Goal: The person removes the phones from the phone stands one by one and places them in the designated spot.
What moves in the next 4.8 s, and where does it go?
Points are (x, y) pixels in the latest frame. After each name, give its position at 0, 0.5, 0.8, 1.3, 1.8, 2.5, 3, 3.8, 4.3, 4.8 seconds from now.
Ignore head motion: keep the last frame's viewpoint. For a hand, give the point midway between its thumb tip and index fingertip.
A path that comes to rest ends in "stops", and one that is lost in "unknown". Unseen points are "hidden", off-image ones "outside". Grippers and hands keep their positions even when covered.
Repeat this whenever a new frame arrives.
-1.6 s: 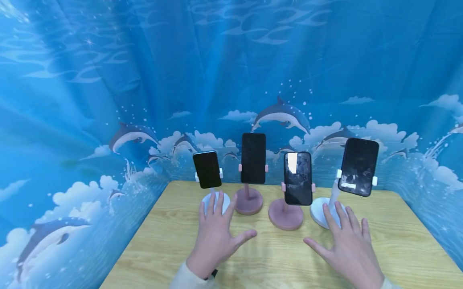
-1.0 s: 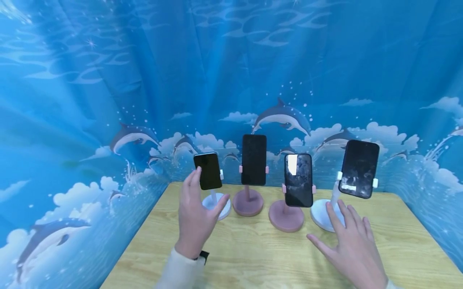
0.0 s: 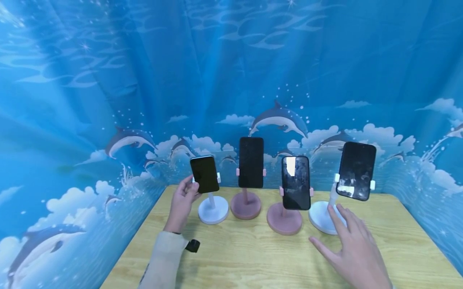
white phone stand: (211, 199) (211, 198) (208, 200) (220, 211) (243, 229) (273, 250) (274, 251) stops
black phone with light blue edge: (205, 174) (205, 175) (205, 174) (214, 179) (246, 194) (285, 218) (287, 222) (288, 223) (288, 223) (281, 221)
left hand: (194, 178) (195, 179) (195, 181) (205, 187) (234, 202) (267, 226) (269, 228) (270, 230) stops
right hand: (318, 222) (306, 221) (297, 219) (271, 211) (283, 209) (305, 220) (304, 228) (310, 218) (294, 213) (276, 207)

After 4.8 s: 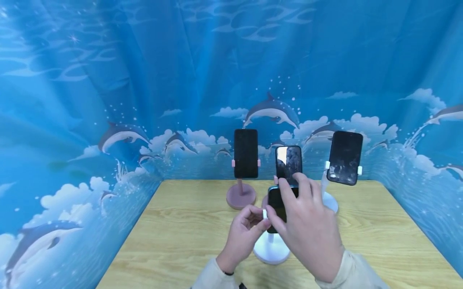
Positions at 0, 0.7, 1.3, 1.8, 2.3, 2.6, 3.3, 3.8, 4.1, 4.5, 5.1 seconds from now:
black phone with light blue edge: (278, 206) (275, 203) (276, 201) (275, 202) (274, 202) (274, 202) (277, 201) (279, 199) (280, 198) (281, 196) (285, 190)
right hand: (272, 194) (268, 189) (268, 189) (269, 190) (267, 188) (267, 188) (269, 185) (270, 183) (271, 182) (271, 181) (276, 170)

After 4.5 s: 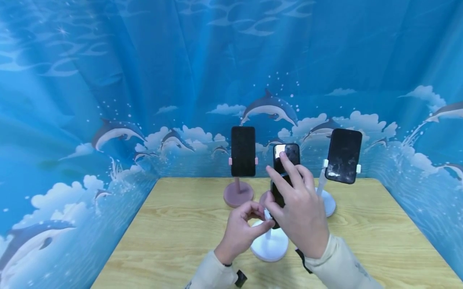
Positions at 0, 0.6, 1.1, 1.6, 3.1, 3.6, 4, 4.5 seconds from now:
white phone stand: (268, 234) (268, 234) (268, 233) (267, 231) (267, 225) stops
black phone with light blue edge: (279, 197) (282, 187) (291, 184) hidden (375, 237) (369, 246) (364, 255) (358, 257)
left hand: (270, 217) (270, 218) (270, 216) (268, 214) (265, 209) stops
right hand: (268, 181) (274, 170) (281, 166) (290, 176) (339, 217) (346, 226) (341, 230) (335, 227)

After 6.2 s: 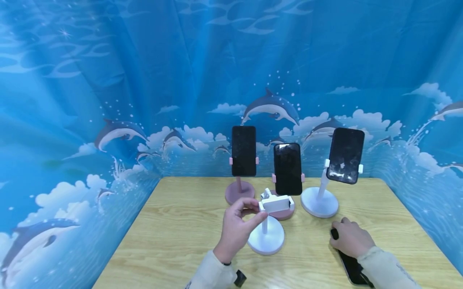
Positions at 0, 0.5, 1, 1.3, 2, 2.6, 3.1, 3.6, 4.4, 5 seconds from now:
white phone stand: (265, 225) (265, 225) (265, 226) (265, 227) (247, 222) (202, 199) (197, 185) stops
left hand: (263, 209) (263, 208) (264, 207) (265, 208) (244, 196) (197, 173) (188, 165) (186, 165) (182, 167) (220, 170)
right hand: (333, 235) (325, 224) (312, 214) (300, 220) (271, 222) (257, 223) (262, 223) (266, 224) (281, 220) (285, 223)

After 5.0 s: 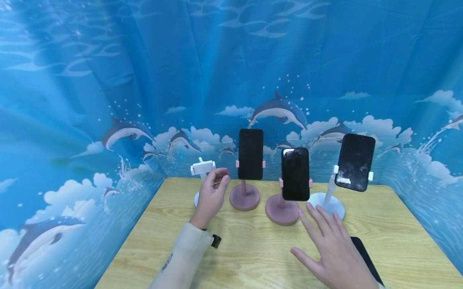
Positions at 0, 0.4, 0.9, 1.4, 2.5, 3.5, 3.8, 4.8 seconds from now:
pink phone stand: (244, 187) (244, 187) (245, 188) (244, 195) (257, 231) (277, 256) (275, 258) (275, 259)
tall black phone: (250, 154) (250, 154) (251, 154) (249, 161) (265, 186) (286, 211) (291, 216) (291, 218)
left hand: (227, 172) (233, 165) (240, 163) (237, 169) (251, 201) (271, 226) (273, 230) (268, 228)
right hand: (293, 229) (292, 229) (273, 217) (263, 200) (284, 215) (307, 235) (311, 236) (311, 233)

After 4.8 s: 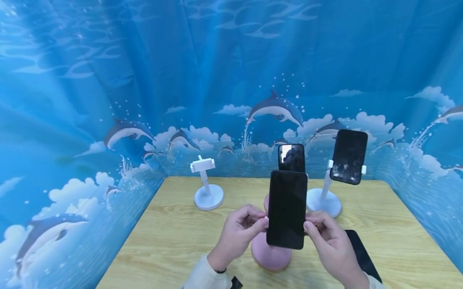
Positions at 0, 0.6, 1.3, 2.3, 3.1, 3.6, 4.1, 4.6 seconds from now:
tall black phone: (287, 210) (287, 207) (286, 207) (280, 204) (278, 202) stops
right hand: (307, 224) (305, 214) (297, 200) (270, 179) stops

